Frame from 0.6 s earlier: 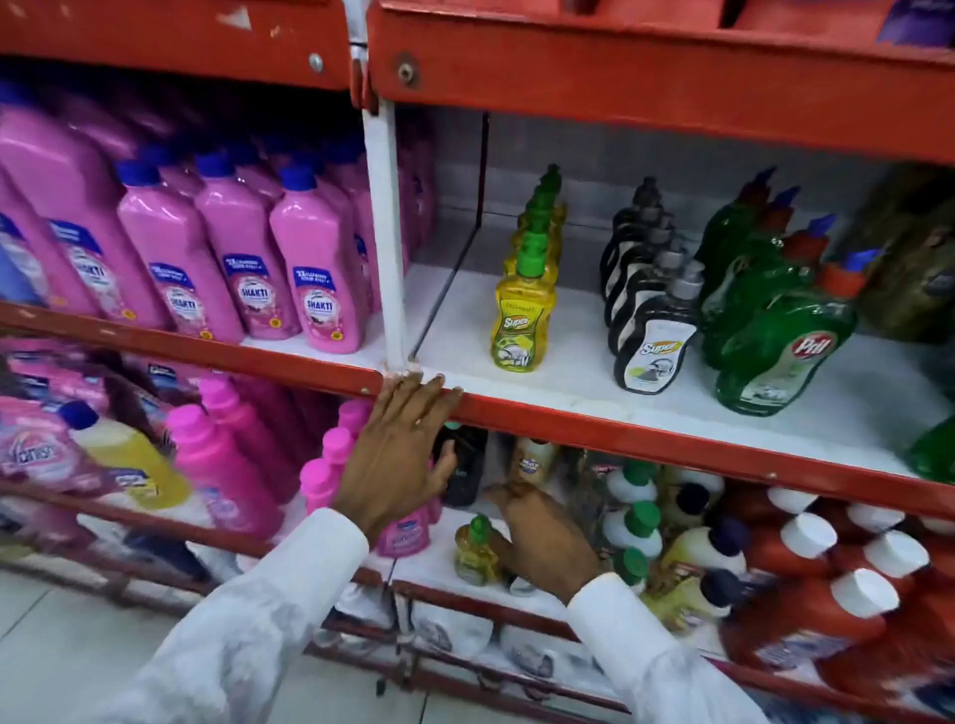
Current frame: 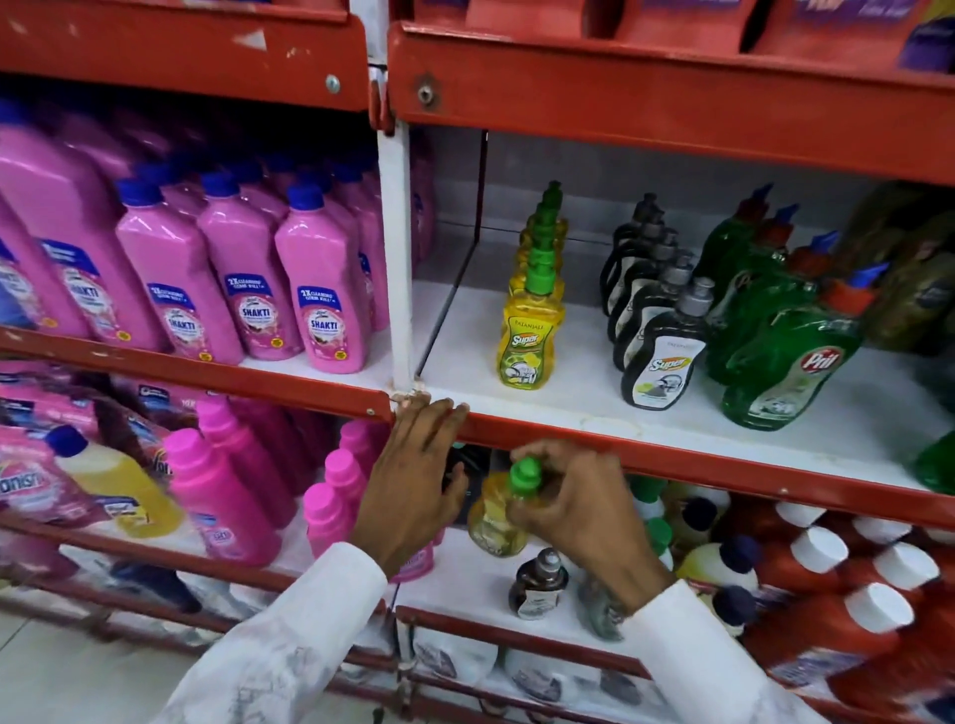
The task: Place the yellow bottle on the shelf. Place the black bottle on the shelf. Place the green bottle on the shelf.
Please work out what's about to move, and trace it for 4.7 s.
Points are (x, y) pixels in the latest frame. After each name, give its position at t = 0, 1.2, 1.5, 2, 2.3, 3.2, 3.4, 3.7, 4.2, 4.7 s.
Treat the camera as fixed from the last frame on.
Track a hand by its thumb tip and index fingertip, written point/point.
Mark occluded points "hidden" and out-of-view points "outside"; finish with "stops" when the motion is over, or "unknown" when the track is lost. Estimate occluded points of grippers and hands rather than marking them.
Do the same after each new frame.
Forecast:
yellow Super dish soap bottle: (503, 511) (523, 360) stops
black Super dish soap bottle: (539, 585) (539, 585) (538, 586) (653, 477) (730, 381) (675, 387) stops
green Pril dish soap bottle: (939, 463) (939, 463) (939, 463) (939, 463) (939, 463) (939, 463) (939, 463) outside outside (860, 401)
left hand: (459, 467)/(462, 407) (483, 490)/(463, 412) (479, 489)/(462, 412) (513, 487)/(493, 418) (556, 498)/(528, 426) (698, 535)/(707, 467) (718, 521)/(726, 458) (721, 528)/(736, 454) (730, 518)/(742, 451) (750, 480)/(753, 434)
right hand: (510, 512)/(508, 461) (565, 518)/(556, 484) (552, 572)/(544, 564) (667, 469)/(675, 418) (739, 339)/(758, 288) (888, 452)/(928, 437) outside outside (858, 406)/(944, 397) (805, 428)/(871, 387)

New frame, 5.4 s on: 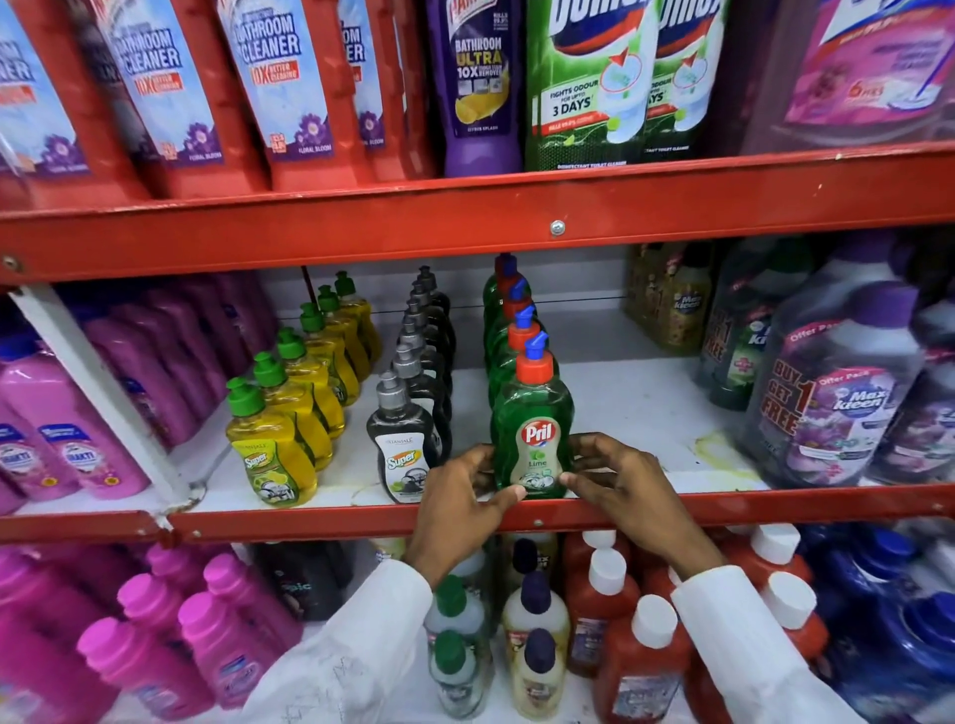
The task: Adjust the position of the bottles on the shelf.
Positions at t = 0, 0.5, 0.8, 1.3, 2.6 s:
left hand: (524, 487)/(503, 449) (423, 480)/(420, 455) (383, 478)/(354, 429) (388, 485)/(383, 454) (260, 493)/(260, 458)
right hand: (561, 480)/(561, 449) (565, 487)/(578, 457) (435, 486)/(438, 438) (433, 481)/(436, 451) (303, 485)/(304, 458)

